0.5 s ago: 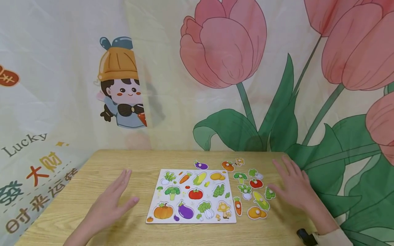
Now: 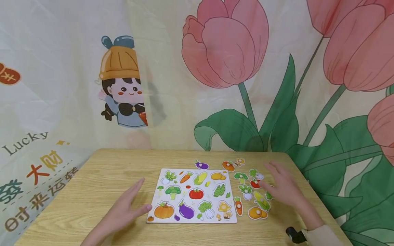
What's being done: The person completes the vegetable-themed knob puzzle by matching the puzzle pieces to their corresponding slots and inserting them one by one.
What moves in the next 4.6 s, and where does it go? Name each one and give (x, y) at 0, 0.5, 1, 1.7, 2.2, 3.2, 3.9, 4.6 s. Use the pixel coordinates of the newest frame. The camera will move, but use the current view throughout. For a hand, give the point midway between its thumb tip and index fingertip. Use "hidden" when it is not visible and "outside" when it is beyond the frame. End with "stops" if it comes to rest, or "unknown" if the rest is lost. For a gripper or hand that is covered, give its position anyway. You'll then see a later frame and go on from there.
white turnip puzzle piece with green leaves: (246, 192) (246, 192) (246, 192) (246, 194) (245, 193) (223, 184) (188, 181) (167, 179)
left hand: (140, 189) (147, 194) (149, 199) (149, 202) stops
right hand: (250, 171) (241, 172) (235, 178) (233, 187) (234, 190) (213, 182) (179, 177) (161, 176)

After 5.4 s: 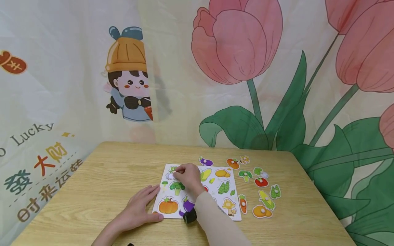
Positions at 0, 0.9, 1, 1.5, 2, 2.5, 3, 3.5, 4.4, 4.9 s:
right hand: (164, 171) (162, 171) (162, 170) (162, 170) (162, 171) (170, 164) (194, 162) (228, 176) (232, 202) (231, 203)

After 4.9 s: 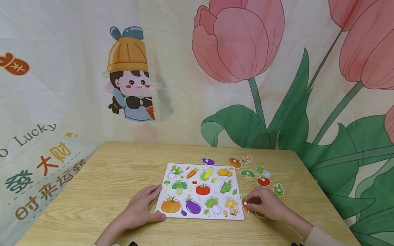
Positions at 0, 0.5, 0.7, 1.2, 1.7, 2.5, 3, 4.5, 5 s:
orange carrot puzzle piece: (245, 204) (245, 199) (240, 194) (220, 183) (204, 176) (192, 174) stops
right hand: (233, 202) (234, 196) (229, 191) (210, 182) (195, 175) (184, 172) stops

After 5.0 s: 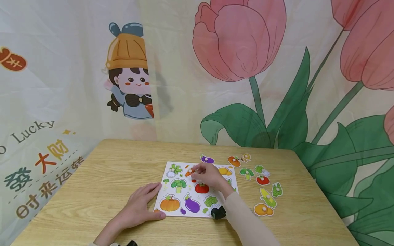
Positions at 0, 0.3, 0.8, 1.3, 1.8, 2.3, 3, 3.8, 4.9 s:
yellow corn puzzle piece: (268, 197) (268, 197) (268, 197) (268, 197) (268, 197) (268, 198) (267, 196) (248, 182) (215, 173)
right hand: (182, 172) (184, 173) (203, 170) (236, 180) (253, 192) (255, 196) (255, 194) (239, 181) (207, 170)

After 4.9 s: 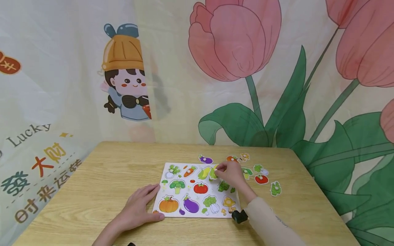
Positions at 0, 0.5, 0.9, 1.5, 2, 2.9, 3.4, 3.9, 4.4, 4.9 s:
yellow corn puzzle piece: (214, 173) (204, 174) stops
right hand: (206, 170) (198, 170) (196, 170) (196, 170) (195, 171) (195, 171) (202, 170) (229, 181) (251, 201) (251, 206)

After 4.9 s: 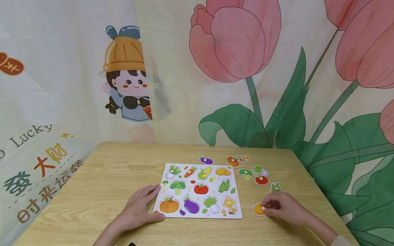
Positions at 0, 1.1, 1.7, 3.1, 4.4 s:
orange-brown potato puzzle piece: (262, 209) (260, 202) (247, 190) (226, 171) (222, 171)
right hand: (251, 207) (248, 201) (237, 189) (216, 170) (212, 170)

